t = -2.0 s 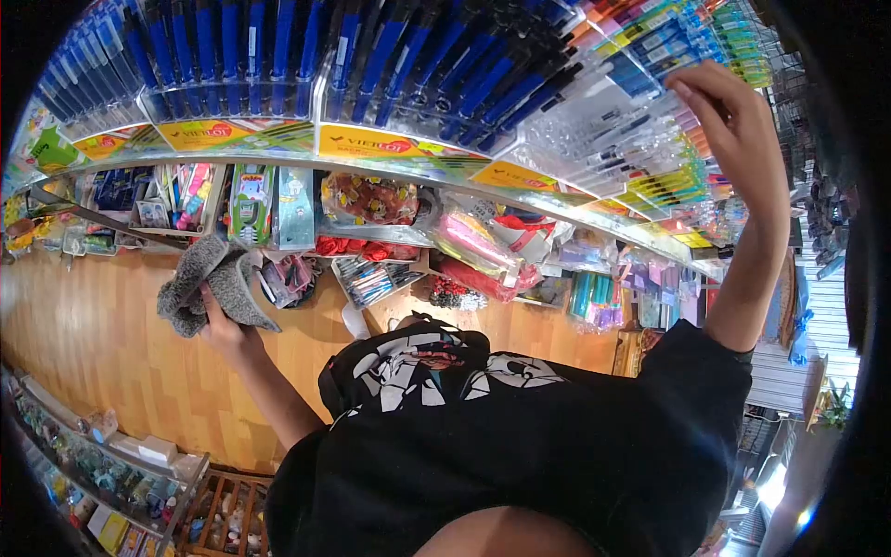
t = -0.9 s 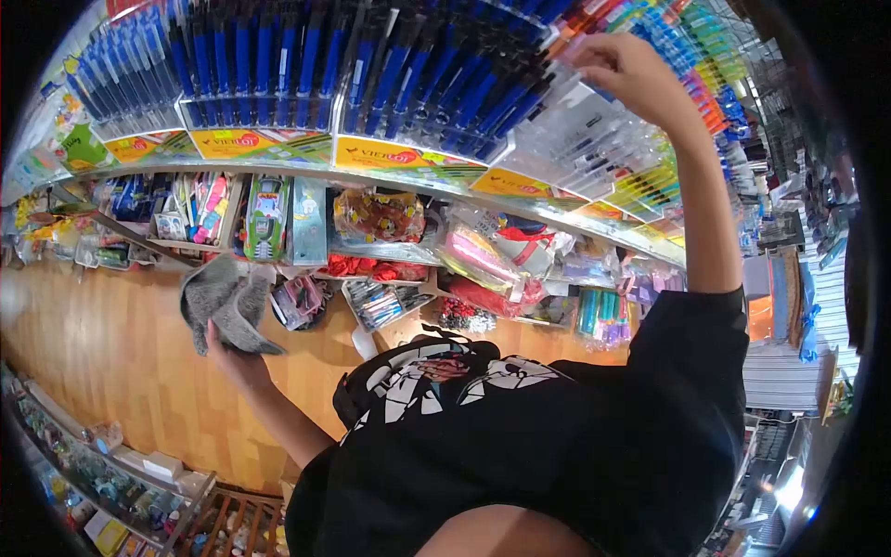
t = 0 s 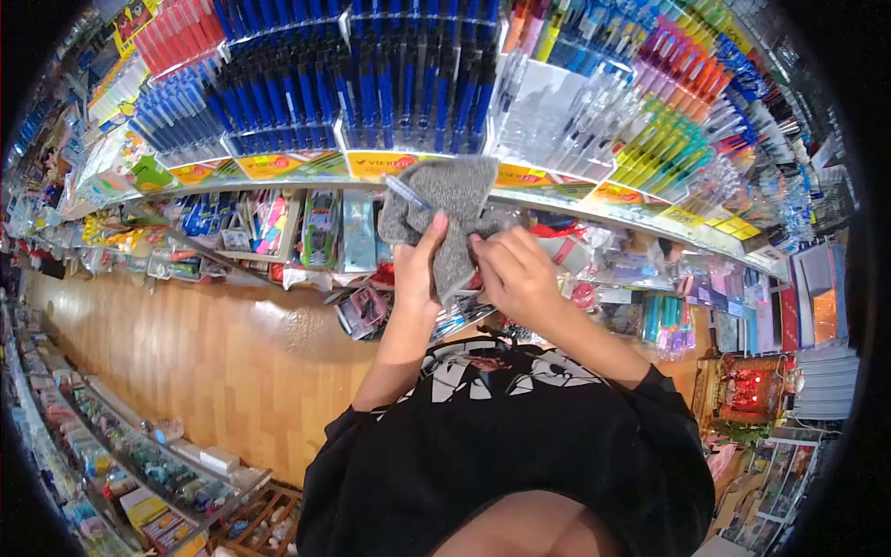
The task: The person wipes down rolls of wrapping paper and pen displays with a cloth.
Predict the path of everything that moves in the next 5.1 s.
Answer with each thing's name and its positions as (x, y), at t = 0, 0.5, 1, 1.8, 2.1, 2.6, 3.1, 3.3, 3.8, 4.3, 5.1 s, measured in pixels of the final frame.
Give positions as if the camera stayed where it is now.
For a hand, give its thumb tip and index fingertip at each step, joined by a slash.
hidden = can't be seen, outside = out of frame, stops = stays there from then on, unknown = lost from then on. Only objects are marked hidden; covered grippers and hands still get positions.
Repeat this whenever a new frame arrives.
gray cleaning cloth: (445, 212) (365, 219) (270, 290) (296, 286) (310, 274) (307, 284) (400, 248) (421, 247) (413, 257) (364, 280) (350, 286)
clear gel pen: (422, 203) (436, 251) (630, 54) (564, 112) hidden hidden hidden hidden hidden hidden hidden
clear gel pen: hidden hidden hidden hidden hidden (499, 94) (458, 130) (412, 231) (439, 292) (609, 59) (598, 72)
left hand: (439, 217)/(437, 205) (344, 226)/(360, 203) (246, 299)/(249, 274) (288, 284)/(291, 281) (294, 279)/(297, 284) (301, 291)/(295, 284) (384, 261)/(383, 244) (407, 255)/(416, 235) (389, 252)/(399, 239) (348, 275)/(358, 262) (335, 284)/(348, 269)
right hand: (482, 252)/(481, 248) (470, 266)/(473, 270) (713, 63)/(712, 59) (577, 73)/(596, 66) (572, 73)/(605, 66) (510, 63)/(545, 60) (538, 134)/(543, 120) (447, 282)/(437, 267) (491, 317)/(461, 300) (652, 29)/(649, 24) (615, 30)/(611, 32)

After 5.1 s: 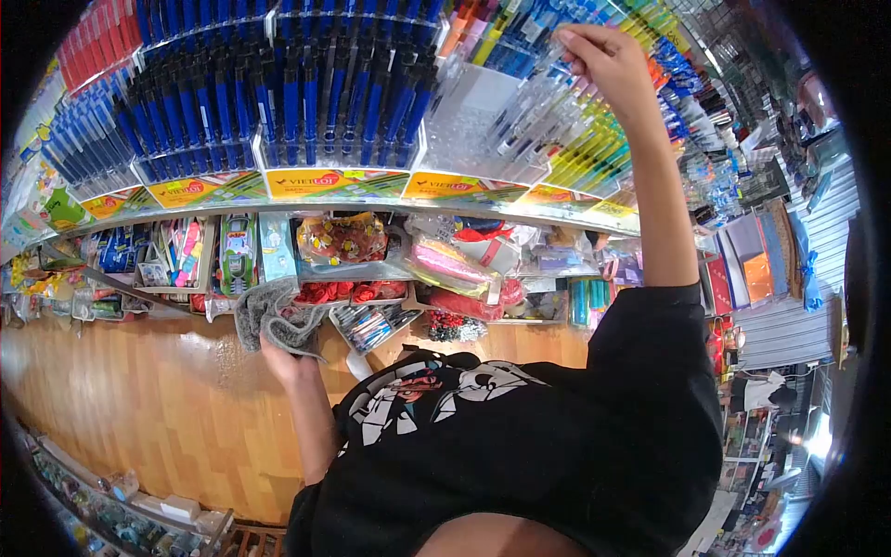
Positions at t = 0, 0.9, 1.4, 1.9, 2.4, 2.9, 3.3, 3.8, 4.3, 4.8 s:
gray cleaning cloth: (278, 316) (291, 313) (304, 316) (360, 289) (316, 311) (217, 368) (247, 357) (228, 366) (228, 375) (231, 392)
clear gel pen: hidden hidden (462, 69) (365, 269) (371, 304) (509, 109) (504, 85) hidden hidden hidden
clear gel pen: hidden hidden hidden (441, 82) (441, 82) (441, 82) hidden hidden hidden (457, 71)
left hand: (262, 316)/(274, 298) (272, 313)/(285, 293) (284, 316)/(296, 297) (339, 301)/(346, 275) (295, 301)/(309, 283) (178, 373)/(185, 351) (206, 358)/(214, 340) (190, 369)/(198, 351) (191, 382)/(197, 364) (194, 403)/(195, 384)
right hand: (564, 35)/(557, 36) (518, 73)/(515, 64) (464, 42)/(483, 49) (396, 298)/(390, 281) (402, 335)/(398, 324) (603, 112)/(588, 97) (548, 46)/(547, 41) (524, 61)/(514, 58) (502, 69)/(504, 59) (483, 63)/(489, 49)

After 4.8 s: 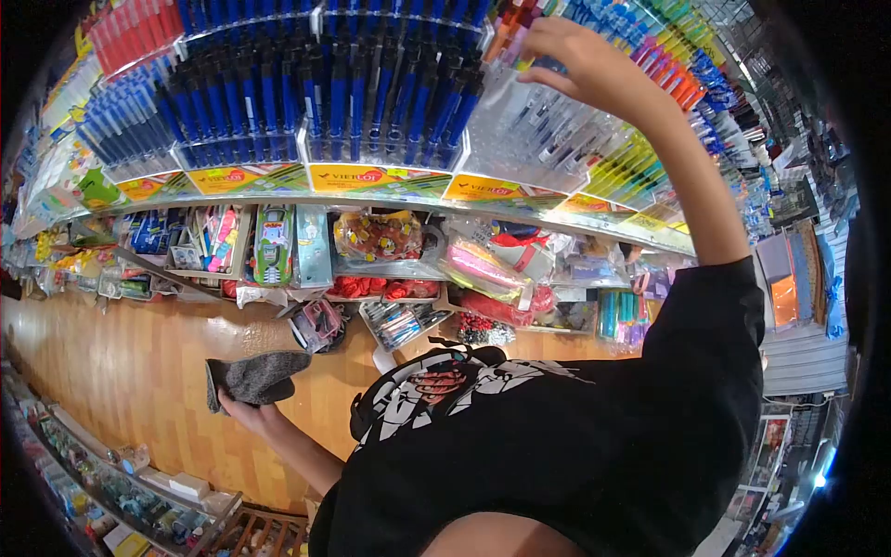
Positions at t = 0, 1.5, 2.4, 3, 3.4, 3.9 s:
gray cleaning cloth: (256, 377) (369, 303) (399, 333) (324, 387) (321, 377) (321, 324)
clear gel pen: (501, 77) (342, 269) (469, 300) (616, 175) (559, 109) (545, 86)
left hand: (218, 385)/(220, 368) (376, 306)/(364, 290) (392, 351)/(385, 338) (291, 408)/(290, 386) (281, 374)/(286, 366) (287, 310)/(291, 304)
right hand: (527, 71)/(533, 57) (407, 316)/(387, 302) (509, 321)/(497, 319) (676, 223)/(669, 207) (599, 74)/(603, 68) (576, 50)/(580, 56)

